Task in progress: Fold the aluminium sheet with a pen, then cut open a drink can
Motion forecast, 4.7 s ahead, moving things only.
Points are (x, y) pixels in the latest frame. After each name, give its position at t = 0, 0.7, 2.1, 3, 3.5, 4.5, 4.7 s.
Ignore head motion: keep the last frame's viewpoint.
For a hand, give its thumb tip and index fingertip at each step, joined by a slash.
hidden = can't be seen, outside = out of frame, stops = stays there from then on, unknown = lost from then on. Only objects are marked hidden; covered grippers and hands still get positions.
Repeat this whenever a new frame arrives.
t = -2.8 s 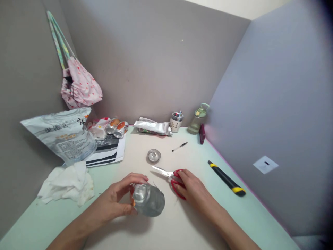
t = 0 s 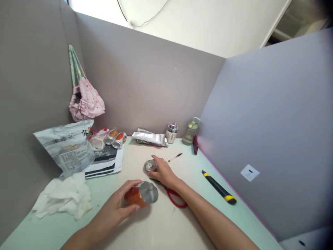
orange and white drink can: (142, 194) (144, 192) (143, 194) (141, 205) (154, 194) (149, 195) (148, 197)
round silver can lid: (151, 166) (164, 163) (161, 170) stops
left hand: (141, 203)/(144, 183) (140, 196)/(142, 182) (148, 204)/(146, 181) (137, 188)/(149, 194) (149, 208)/(139, 174) (140, 208)/(147, 182) (143, 209)/(148, 185)
right hand: (150, 174)/(150, 155) (164, 171)/(166, 151) (143, 223)/(146, 178) (155, 201)/(155, 176) (157, 183)/(158, 174) (155, 187)/(149, 193) (155, 189)/(149, 195)

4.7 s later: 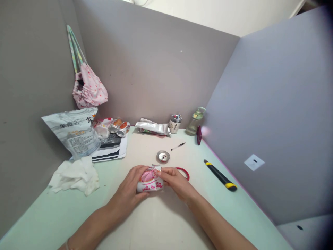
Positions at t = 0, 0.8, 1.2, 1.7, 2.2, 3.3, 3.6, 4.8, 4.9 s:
orange and white drink can: (150, 179) (150, 182) (149, 179) (151, 181) (154, 179) (139, 169) (141, 172) (148, 177) (148, 177)
red-handled scissors: (183, 172) (183, 172) (183, 172) (183, 172) hidden (168, 168) (162, 169) (160, 173) (160, 172)
left hand: (145, 190)/(150, 169) (147, 191)/(152, 171) (144, 189)/(151, 167) (144, 190)/(152, 169) (148, 191)/(151, 166) (130, 160)/(139, 160) (131, 162)/(140, 161) (151, 192)/(142, 169) (151, 191)/(141, 168)
right hand: (156, 171)/(151, 177) (159, 177)/(157, 185) (159, 172)/(154, 178) (157, 176)/(153, 178) (160, 168)/(157, 172) (172, 170)/(171, 167) (159, 172)/(161, 161) (157, 172)/(159, 173) (158, 172)/(159, 173)

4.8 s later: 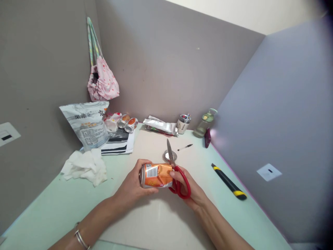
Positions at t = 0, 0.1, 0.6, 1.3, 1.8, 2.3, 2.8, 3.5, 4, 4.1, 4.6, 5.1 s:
orange and white drink can: (157, 176) (157, 176) (154, 170) (139, 157) (133, 156) (132, 159) (133, 160) (136, 164) (136, 165) stops
red-handled scissors: (176, 173) (176, 173) (178, 172) (171, 181) (166, 187) (162, 195) (154, 200) (154, 202) (155, 203) (155, 203) (156, 203) (157, 207)
left hand: (160, 190)/(150, 166) (159, 190)/(150, 166) (155, 181)/(147, 158) (133, 154)/(135, 145) (125, 148)/(133, 144) (125, 147)/(136, 148) (122, 150)/(137, 149) (122, 153)/(142, 153) (124, 154)/(143, 152) stops
right hand: (168, 172)/(168, 173) (169, 172)/(168, 172) (172, 167)/(167, 168) (166, 185)/(163, 174) (173, 187)/(154, 181) (177, 202)/(150, 197) (160, 208)/(141, 197) (161, 214)/(142, 199) (160, 214)/(142, 199) (159, 211)/(142, 200) (157, 204)/(143, 199) (152, 203)/(143, 203)

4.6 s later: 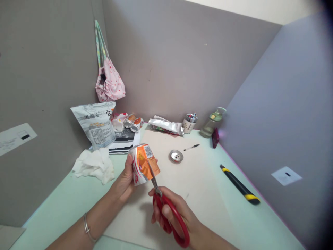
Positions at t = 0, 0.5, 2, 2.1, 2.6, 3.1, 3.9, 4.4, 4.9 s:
orange and white drink can: (144, 164) (145, 165) (151, 173) (151, 173) (151, 173) (149, 172) (151, 173) (151, 174) (147, 165)
red-handled scissors: (163, 203) (164, 207) (164, 201) (164, 201) (164, 202) (163, 198) (165, 198) (166, 197) (173, 196)
left hand: (131, 153)/(147, 150) (132, 152)/(149, 150) (144, 161)/(156, 161) (144, 161)/(156, 160) (144, 160)/(155, 161) (142, 159)/(154, 159) (145, 163)/(158, 167) (146, 163)/(158, 168) unknown
right hand: (164, 205)/(150, 199) (159, 203)/(150, 203) (160, 202)/(147, 190) (160, 202)/(147, 191) (160, 201)/(147, 188) (158, 200)/(154, 190) (160, 196)/(154, 205) (162, 192)/(156, 208) (169, 193)/(171, 213)

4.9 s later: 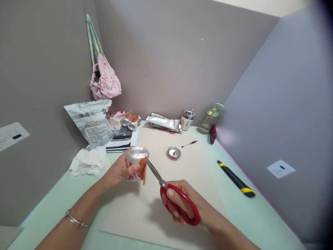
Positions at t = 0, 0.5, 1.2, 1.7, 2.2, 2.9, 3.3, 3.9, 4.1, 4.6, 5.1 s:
orange and white drink can: (144, 162) (141, 155) (143, 150) (144, 154) (146, 155) (145, 155) (145, 155) (142, 154) (143, 155) (144, 155) (149, 159)
red-handled scissors: (170, 192) (169, 181) (168, 178) (166, 181) (165, 181) (167, 182) (169, 181) (169, 181) (167, 183) (167, 183) (170, 178)
right hand: (165, 188)/(168, 208) (170, 173)/(165, 196) (172, 170)/(160, 189) (166, 175)/(157, 189) (166, 175)/(157, 190) (171, 174)/(159, 194) (175, 169)/(160, 196) (174, 171)/(162, 197) (172, 175)/(159, 200) (174, 172)/(160, 200) (179, 165)/(161, 189)

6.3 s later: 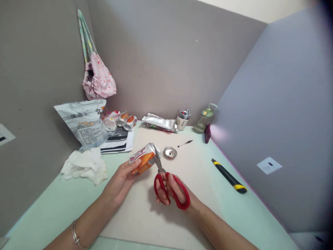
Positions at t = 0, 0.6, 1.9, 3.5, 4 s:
orange and white drink can: (144, 158) (140, 158) (136, 155) hidden (134, 155)
right hand: (168, 172)/(160, 191) (161, 175)/(159, 187) (158, 176)/(159, 190) (224, 127)/(215, 132) (215, 128)/(215, 129)

